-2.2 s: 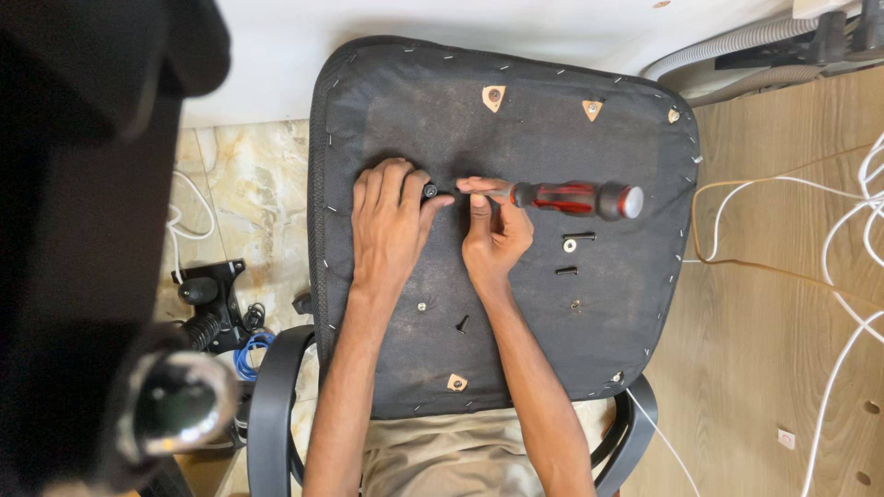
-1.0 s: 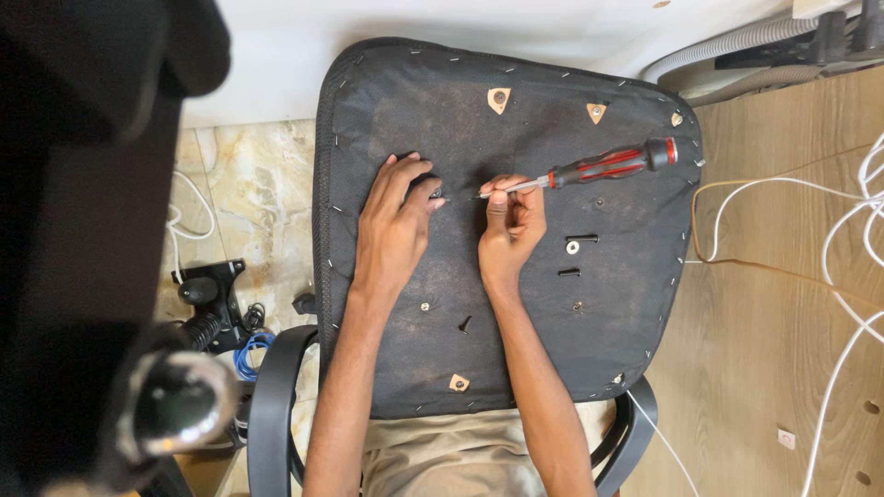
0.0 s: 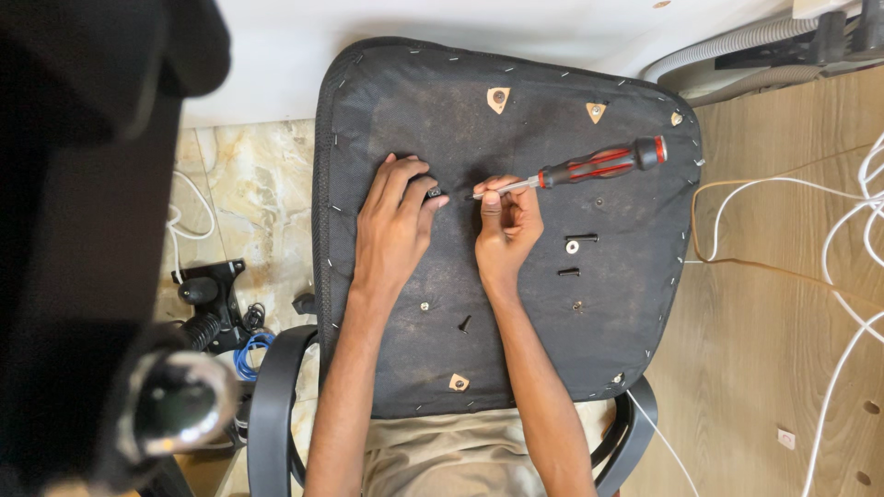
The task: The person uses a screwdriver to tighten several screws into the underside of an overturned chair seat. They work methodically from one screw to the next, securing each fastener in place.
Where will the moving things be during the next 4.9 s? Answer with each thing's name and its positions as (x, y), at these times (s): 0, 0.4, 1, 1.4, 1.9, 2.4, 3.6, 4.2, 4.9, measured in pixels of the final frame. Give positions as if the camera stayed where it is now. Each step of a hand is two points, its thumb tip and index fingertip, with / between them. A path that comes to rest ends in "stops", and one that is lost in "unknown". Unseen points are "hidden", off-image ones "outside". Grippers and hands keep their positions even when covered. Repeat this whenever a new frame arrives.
left hand: (443, 197)/(433, 180) (435, 200)/(434, 181) (448, 196)/(430, 178) (450, 198)/(430, 181) (445, 198)/(427, 177) (437, 205)/(433, 177) (447, 205)/(429, 173) (442, 197)/(433, 182) (416, 198)/(432, 179)

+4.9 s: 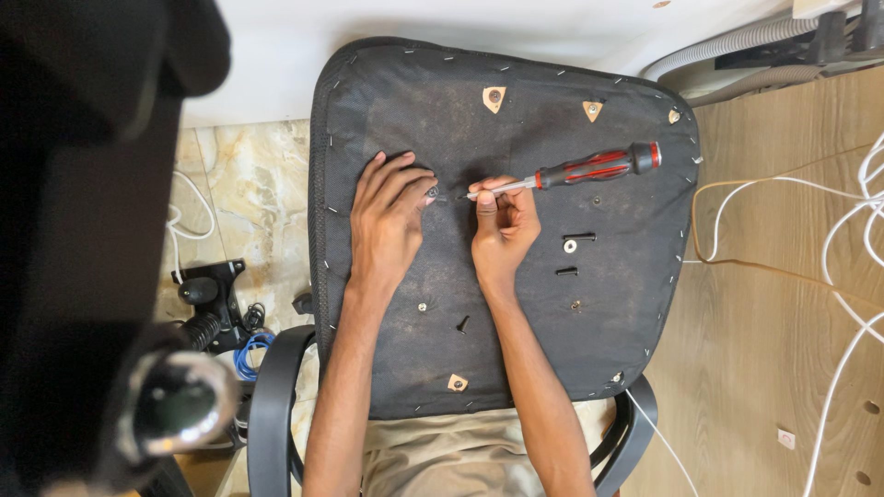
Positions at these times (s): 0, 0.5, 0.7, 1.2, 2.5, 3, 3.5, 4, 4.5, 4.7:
left hand: (416, 198)/(431, 179) (448, 199)/(428, 176) (432, 203)/(437, 173) (443, 198)/(434, 176) (435, 200)/(434, 163) (440, 193)/(425, 155) (429, 191)/(416, 152) (427, 193)/(425, 151) (432, 197)/(433, 154) (426, 194)/(428, 158)

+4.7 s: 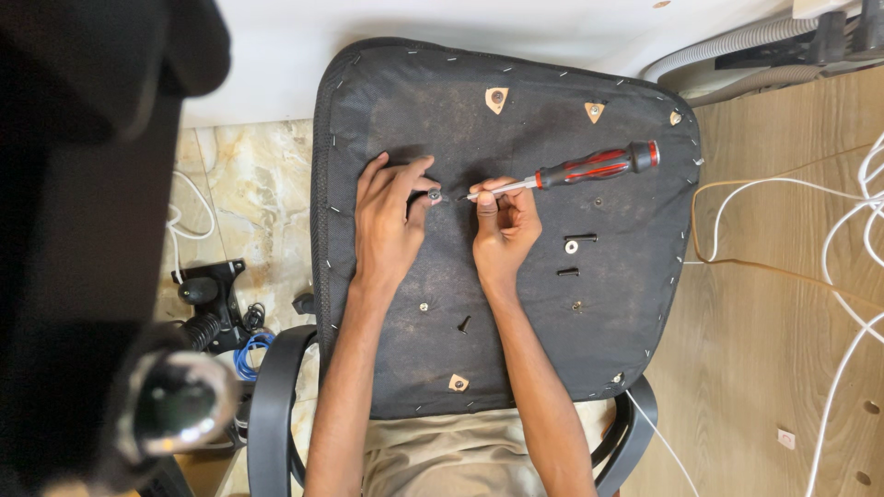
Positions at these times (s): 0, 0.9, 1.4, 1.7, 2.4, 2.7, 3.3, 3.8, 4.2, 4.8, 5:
red and black screwdriver: (570, 173) (589, 189) (651, 237) (643, 228) (481, 333) (465, 347) (440, 366) (434, 367) (433, 364) (424, 368) (424, 358)
black screw: (434, 195) (428, 192) (468, 208) (494, 218) (503, 225) stops
left hand: (426, 194)/(428, 158) (440, 194)/(429, 182) (510, 236)/(511, 211) (488, 226)/(494, 205) (429, 285)/(436, 268) (441, 330)/(452, 295) (422, 383)/(449, 337) (433, 369)/(439, 341) (431, 353)/(436, 335) (415, 347)/(422, 337) (414, 346)/(425, 330)
right hand: (481, 190)/(484, 187) (497, 198)/(502, 192) (553, 219)/(560, 218) (544, 231)/(548, 229) (440, 315)/(441, 314) (442, 324)/(442, 315) (431, 323)/(437, 316) (428, 331)/(436, 314) (433, 318)/(434, 313) stops

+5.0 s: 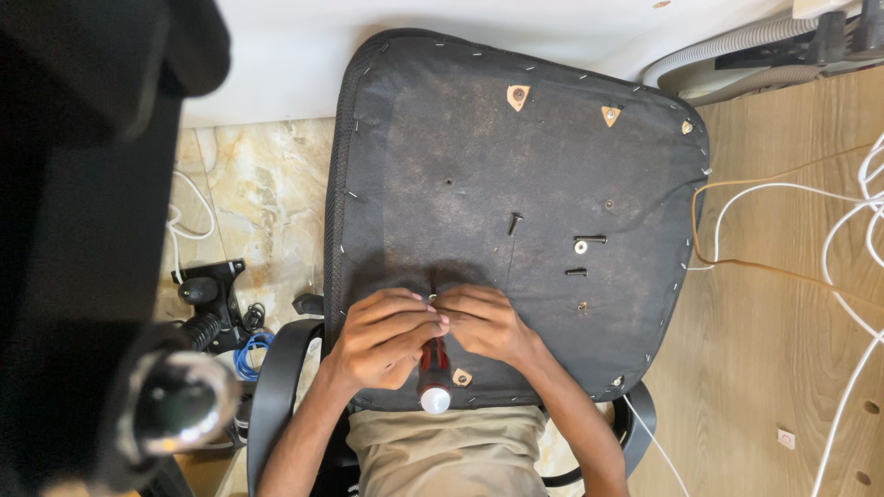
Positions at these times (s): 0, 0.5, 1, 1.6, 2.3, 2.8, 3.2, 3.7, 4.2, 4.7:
red and black screwdriver: (434, 355) (451, 359) (454, 354) (448, 355) (442, 359) (445, 348) (471, 335) (474, 346) stops
left hand: (424, 343)/(435, 327) (446, 360)/(452, 328) (444, 349)/(457, 321) (437, 352)/(456, 326) (460, 353)/(442, 326) (439, 343)/(448, 324) (448, 350)/(460, 313) (464, 351)/(462, 322) (458, 356)/(453, 329) (453, 348)/(465, 322)
right hand: (438, 317)/(444, 315) (447, 323)/(455, 319) (442, 326)/(452, 313) (437, 320)/(446, 310) (439, 337)/(447, 323) (443, 316)/(440, 308) (443, 321)/(450, 307) (441, 329)/(452, 318) (442, 323)/(446, 317) (448, 325)/(457, 315)

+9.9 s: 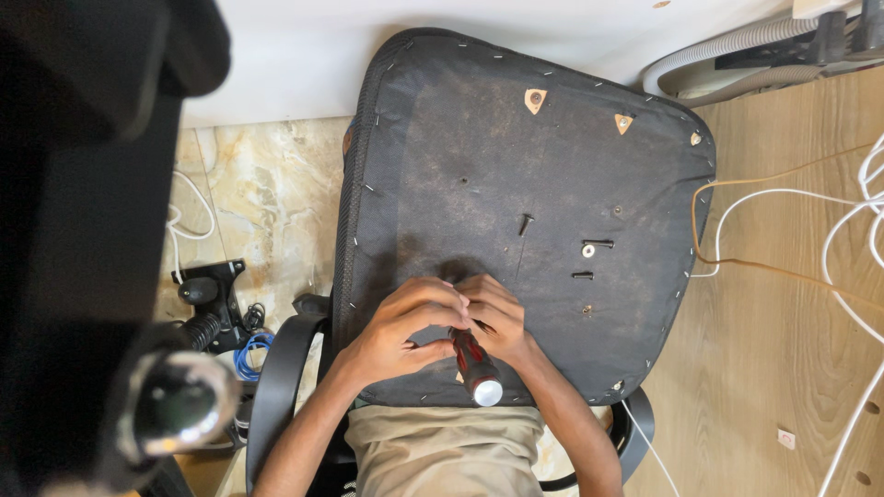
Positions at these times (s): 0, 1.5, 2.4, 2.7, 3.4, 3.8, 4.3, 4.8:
right hand: (450, 312)/(459, 310) (447, 322)/(455, 311) (447, 328)/(458, 311) (446, 332)/(456, 311) (446, 323)/(455, 308) (450, 312)/(452, 309) (449, 322)/(454, 309) (452, 320)/(455, 306)

